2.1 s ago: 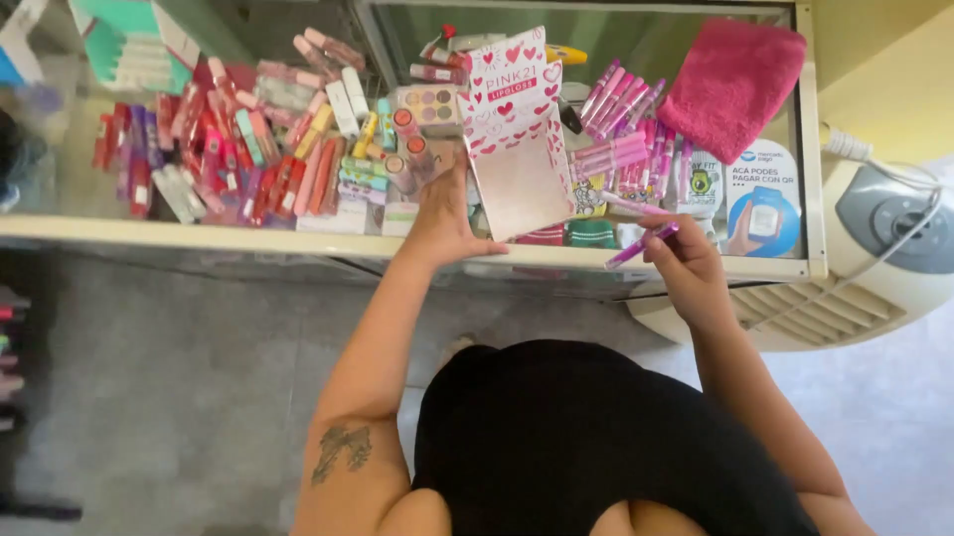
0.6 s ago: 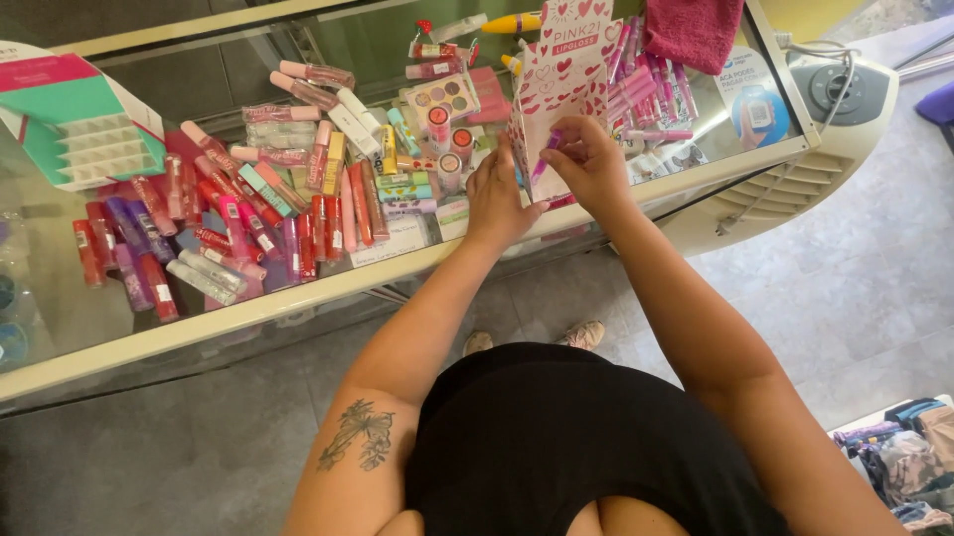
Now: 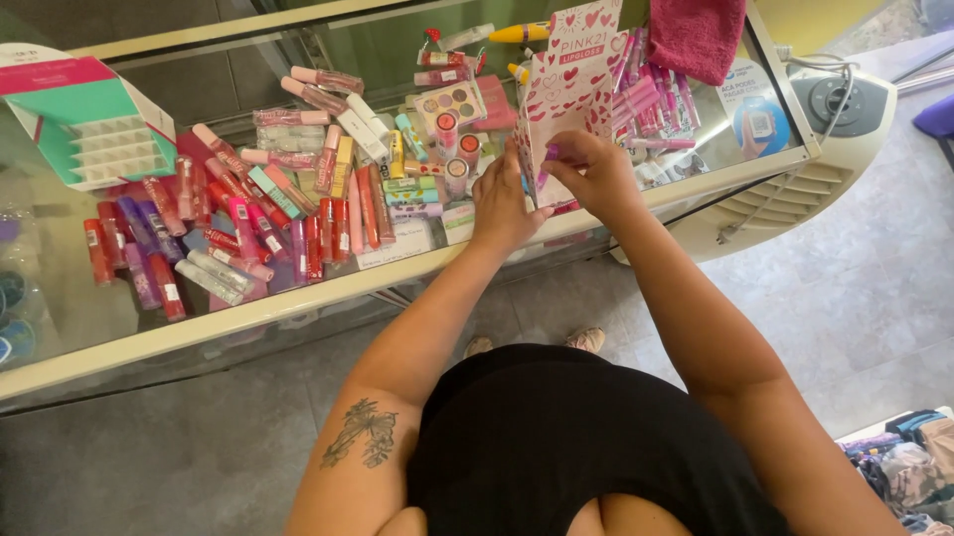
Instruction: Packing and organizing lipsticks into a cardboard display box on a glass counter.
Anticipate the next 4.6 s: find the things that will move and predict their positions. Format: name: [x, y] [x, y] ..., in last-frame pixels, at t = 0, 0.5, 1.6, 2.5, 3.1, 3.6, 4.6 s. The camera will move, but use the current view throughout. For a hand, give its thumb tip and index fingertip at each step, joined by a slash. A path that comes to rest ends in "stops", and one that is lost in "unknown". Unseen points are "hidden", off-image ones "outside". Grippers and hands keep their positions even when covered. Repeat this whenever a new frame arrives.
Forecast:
purple-capped lip gloss tube: hidden hidden [672, 106] [584, 128] [548, 151] [544, 160] [539, 160]
right hand: [548, 167]/[555, 147] [548, 160]/[565, 147] [664, 109]/[668, 106] [584, 143]/[585, 128] [556, 161]/[549, 144] [557, 169]/[547, 155] [586, 172]/[565, 134]

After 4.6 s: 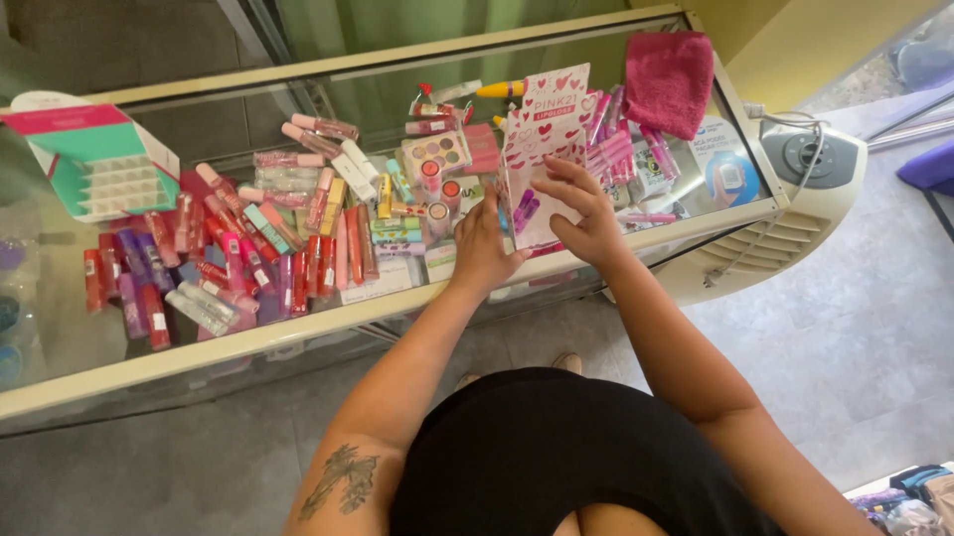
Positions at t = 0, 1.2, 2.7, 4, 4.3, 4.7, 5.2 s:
pink cloth: [668, 80] [668, 80] [668, 80] [663, 81] [687, 75] [697, 95] [697, 95]
right hand: [562, 218]/[540, 183] [570, 111]/[573, 106] [530, 191]/[516, 169] [672, 132]/[676, 109] [748, 83]/[743, 68] [661, 151]/[656, 144] [608, 127]/[621, 133]

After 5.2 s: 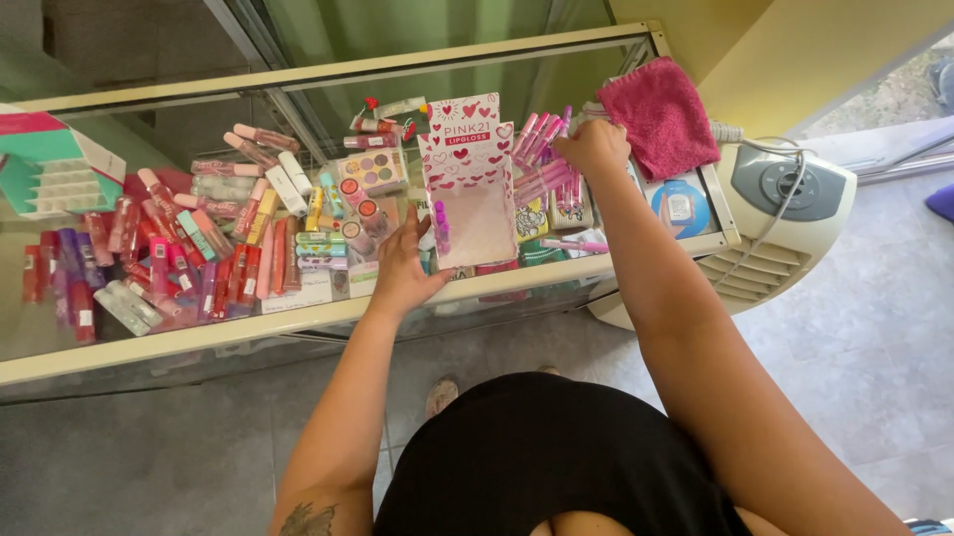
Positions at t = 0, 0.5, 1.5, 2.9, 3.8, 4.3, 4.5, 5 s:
purple-capped lip gloss tube: [549, 152] [553, 148] [538, 143] [453, 231] stops
right hand: [560, 146]/[576, 152] [563, 139]/[579, 150] [553, 147]/[559, 141] [462, 237]/[465, 221] [461, 238]/[465, 221] [616, 177]/[617, 171] [632, 185]/[637, 179] [629, 170]/[637, 166]

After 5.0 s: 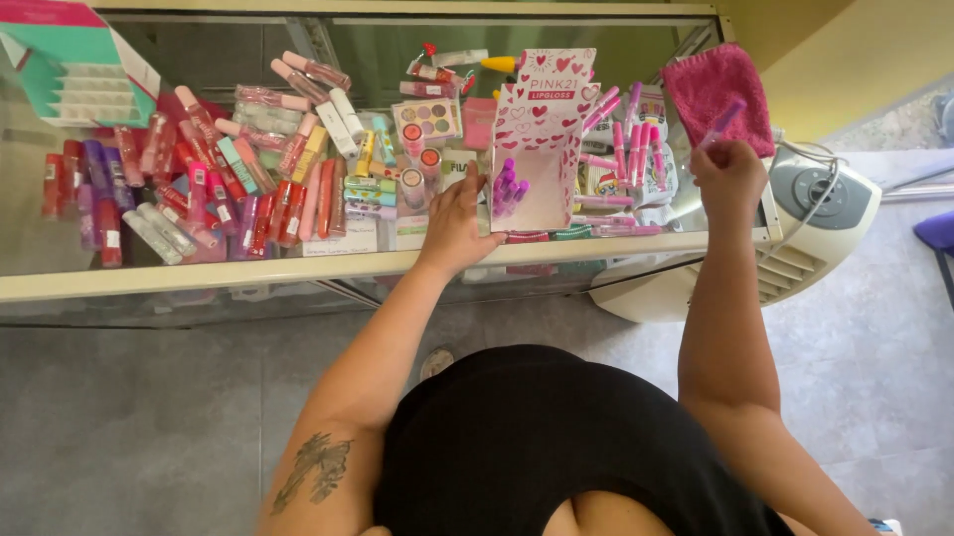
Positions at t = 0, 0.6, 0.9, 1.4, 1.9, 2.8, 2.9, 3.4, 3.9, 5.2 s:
purple-capped lip gloss tube: [718, 127] [525, 179] [525, 179] [520, 181] [514, 185] hidden hidden hidden hidden hidden
purple-capped lip gloss tube: [630, 107] [630, 107] [630, 107] [630, 107] [630, 107] [630, 107] [632, 105] [634, 96] [607, 126] [514, 171]
right hand: [692, 153]/[700, 150] [526, 191]/[520, 178] [526, 194]/[526, 183] [529, 198]/[536, 192] [547, 198]/[529, 169] [652, 115]/[656, 112] [645, 109]/[653, 106] [634, 101]/[648, 91] [609, 140]/[655, 88] [533, 170]/[522, 161]

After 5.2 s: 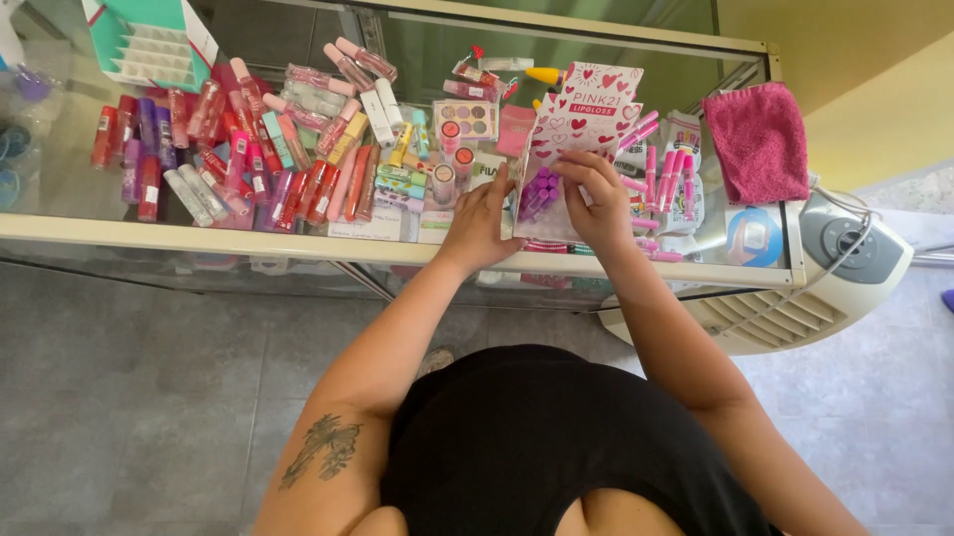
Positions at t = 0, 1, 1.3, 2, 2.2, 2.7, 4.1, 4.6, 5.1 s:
pink-capped lip gloss tube: [687, 179] [687, 179] [687, 179] [687, 179] [687, 179] [691, 182] [595, 212] [556, 204] [550, 207]
right hand: [568, 179]/[559, 169] [688, 172]/[697, 155] [684, 241]/[696, 228] [650, 243]/[689, 226] [707, 203]/[731, 192] [687, 196]/[699, 189] [603, 211]/[619, 176] [562, 208]/[569, 173] [560, 211]/[563, 180]

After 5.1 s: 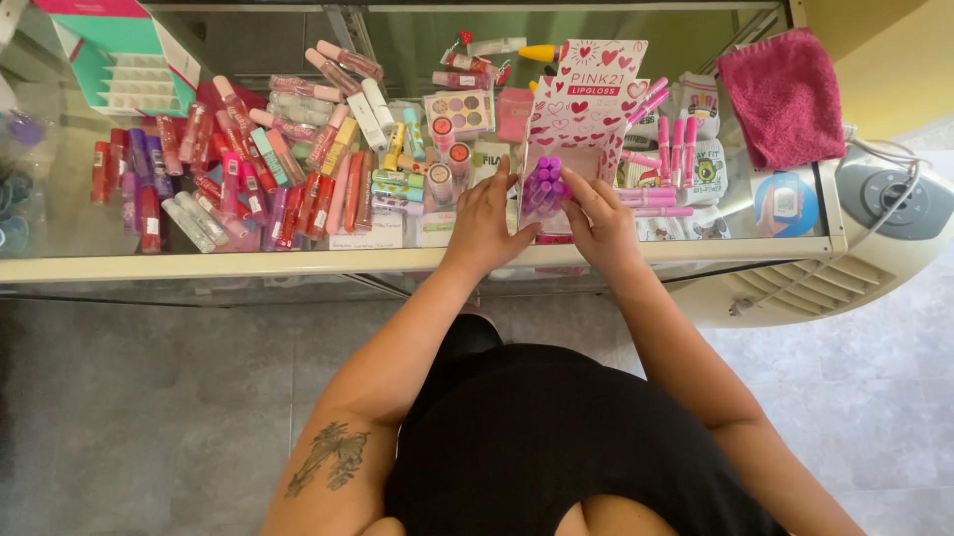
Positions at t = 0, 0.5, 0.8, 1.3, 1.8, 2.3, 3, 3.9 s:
pink-capped lip gloss tube: [639, 68] [639, 68] [639, 68] [633, 68] [703, 77] [686, 164] [567, 178] [567, 180]
right hand: [566, 202]/[565, 169] [690, 127]/[717, 96] [657, 81]/[671, 54] [625, 74]/[635, 66] [685, 96]/[711, 75] [663, 173]/[687, 153] [569, 173]/[576, 157] [589, 181]/[572, 168]

